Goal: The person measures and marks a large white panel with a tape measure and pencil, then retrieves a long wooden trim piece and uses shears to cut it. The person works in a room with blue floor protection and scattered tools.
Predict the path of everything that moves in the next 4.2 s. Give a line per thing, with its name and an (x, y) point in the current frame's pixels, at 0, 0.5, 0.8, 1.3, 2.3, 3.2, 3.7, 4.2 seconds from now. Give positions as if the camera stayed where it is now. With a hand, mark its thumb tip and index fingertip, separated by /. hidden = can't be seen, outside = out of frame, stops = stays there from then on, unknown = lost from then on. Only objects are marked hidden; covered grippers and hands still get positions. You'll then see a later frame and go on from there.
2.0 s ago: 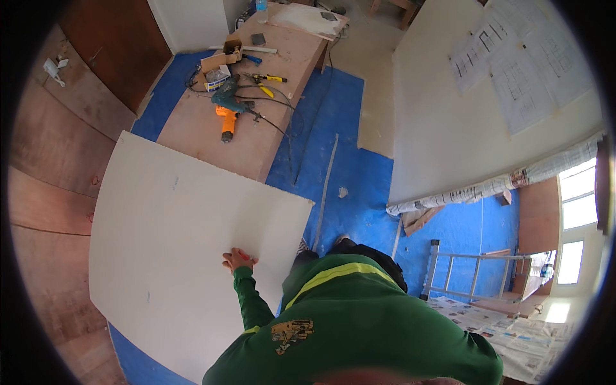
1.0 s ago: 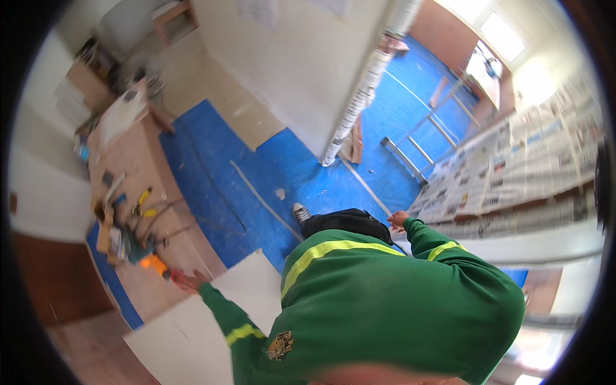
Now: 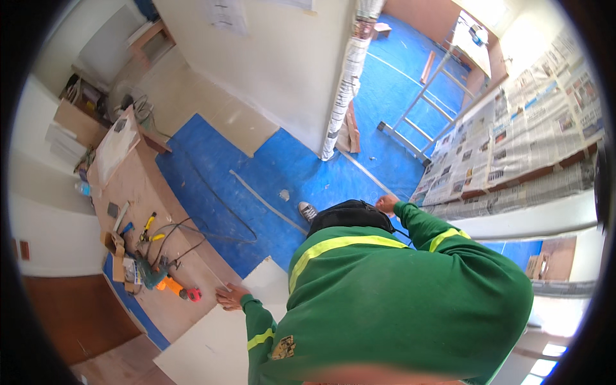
orange pencil: hidden hidden (383, 186) hidden hidden (269, 186) (244, 231) (211, 282)
left hand: (227, 283)/(215, 290) (229, 282)/(219, 289) (230, 281)/(220, 288) (230, 282)/(220, 287) (231, 283)/(220, 287) (264, 282)/(258, 284) (245, 225)/(250, 220) (218, 279)/(216, 283)
right hand: (374, 206)/(378, 209) (393, 212)/(394, 211) (378, 194)/(381, 194) (384, 194)/(384, 195) (385, 194)/(383, 194) (285, 188)/(287, 183) (261, 206)/(262, 203) (319, 132)/(321, 136)

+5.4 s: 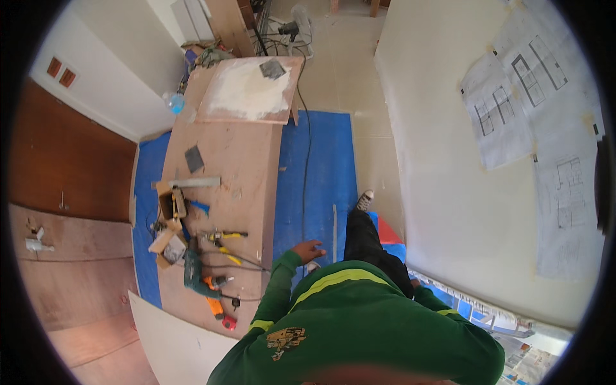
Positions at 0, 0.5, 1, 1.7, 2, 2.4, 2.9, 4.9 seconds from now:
left hand: (321, 251)/(318, 241) (296, 207)/(295, 210) (322, 161)/(321, 168) (309, 64)/(311, 68) (317, 81)/(316, 84) (328, 58)/(327, 61) (333, 45)/(334, 47) (311, 11)/(314, 13)
right hand: (399, 289)/(403, 288) (425, 181)/(423, 184) (419, 192)/(419, 194) (406, 89)/(406, 91) (396, 69)/(397, 72) (381, 28)/(381, 30) (388, 30)/(389, 33) outside

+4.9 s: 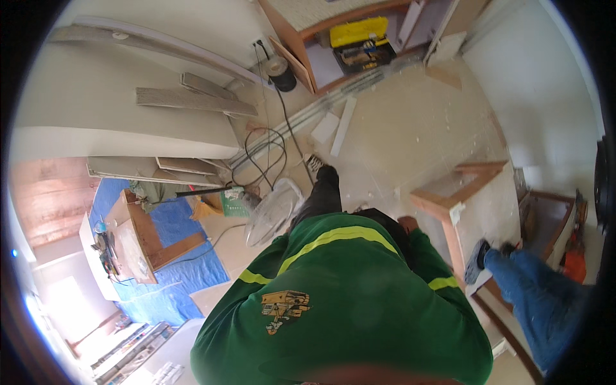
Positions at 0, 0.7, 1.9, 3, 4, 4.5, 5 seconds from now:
long wooden trim strip: (178, 46) (178, 46) (178, 46) (145, 50) (148, 99) (191, 79) (269, 165)
left hand: (299, 224)/(299, 230) (238, 159)/(242, 158) (209, 97)/(207, 101) (138, 46)/(116, 63) (184, 111)/(174, 122) (160, 220)/(153, 190) (338, 380)/(258, 310)
right hand: (397, 224)/(399, 223) (369, 93)/(375, 96) (291, 13)/(294, 4) (291, 10)/(294, 0) (292, 11)/(295, 1) (288, 14)/(291, 3) (283, 32)/(280, 25)

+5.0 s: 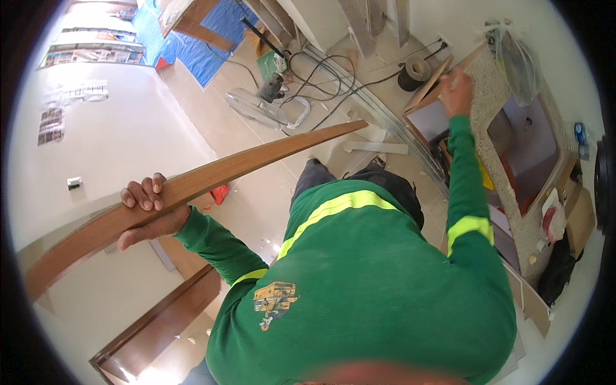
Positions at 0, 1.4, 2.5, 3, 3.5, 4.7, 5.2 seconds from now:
long wooden trim strip: (183, 187) (248, 163) (241, 125) (217, 132) (185, 133) (131, 61) (121, 44)
left hand: (124, 256)/(132, 204) (187, 144)/(202, 128) (211, 116)/(220, 114) (189, 133)/(193, 121) (157, 137)/(165, 124) (104, 64)/(114, 54) (88, 55)/(97, 44)
right hand: (440, 79)/(450, 73) (295, 198)/(305, 199) (308, 176)/(314, 199) (245, 182)/(250, 204) (207, 176)/(212, 199) (157, 78)/(165, 84) (148, 54)/(156, 56)

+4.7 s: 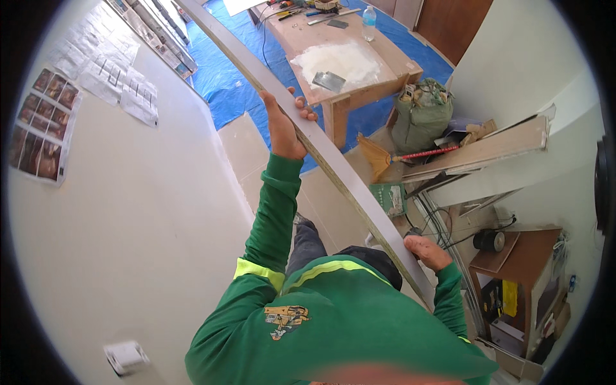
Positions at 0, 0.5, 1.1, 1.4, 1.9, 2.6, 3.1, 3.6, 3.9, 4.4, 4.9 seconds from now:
long wooden trim strip: (308, 135) (248, 55) (204, 6) (201, 6) (208, 3) (208, 17) (197, 18) (188, 3) outside outside outside
yellow-handled shears: (289, 13) (289, 13) (289, 13) (289, 13) (289, 13) (297, 20) (292, 16) outside outside outside outside
left hand: (260, 93)/(293, 92) (201, 22)/(230, 19) (199, 8)/(212, 6) (202, 12)/(212, 10) (212, 8)/(217, 8) (220, 22)/(218, 21) (212, 23)/(211, 23) (189, 7)/(196, 8) outside outside outside
right hand: (406, 241)/(403, 250) (325, 137)/(331, 149) (277, 81)/(283, 84) (274, 56)/(281, 59) (269, 34)/(276, 37) (293, 26)/(304, 32) (297, 20)/(301, 23) outside outside (212, 5)/(211, 2) (209, 4)/(209, 3)

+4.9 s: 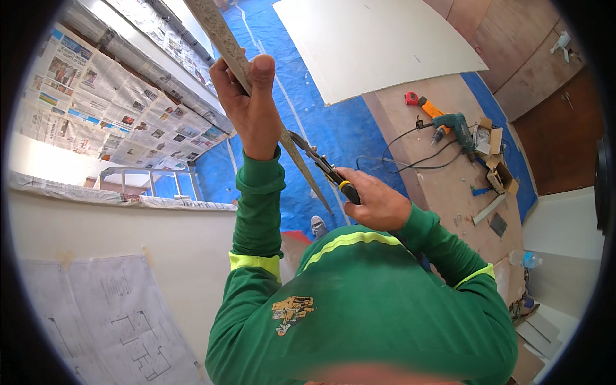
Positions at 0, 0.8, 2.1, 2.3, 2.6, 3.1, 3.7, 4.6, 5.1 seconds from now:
long wooden trim strip: (245, 77) (224, 95) (233, 96) (232, 99) (228, 100) (227, 84) (268, 109) (280, 72) (258, 105)
yellow-handled shears: (325, 167) (319, 195) (315, 184) (316, 185) (318, 192) (318, 193) (392, 182) (457, 230) (456, 231)
left hand: (266, 57)/(244, 53) (246, 84)/(233, 72) (248, 72)/(234, 65) (246, 75)/(234, 63) (239, 80)/(233, 64) (244, 70)/(237, 60) (230, 58)/(236, 44) (275, 25)/(262, 21) (237, 44)/(224, 52)
right hand: (348, 202)/(338, 174) (341, 241)/(321, 213) (337, 224)/(331, 200) (339, 230)/(326, 205) (340, 233)/(320, 210) (337, 234)/(308, 217) (382, 211)/(383, 188) (443, 241)/(464, 235) (444, 241)/(464, 234)

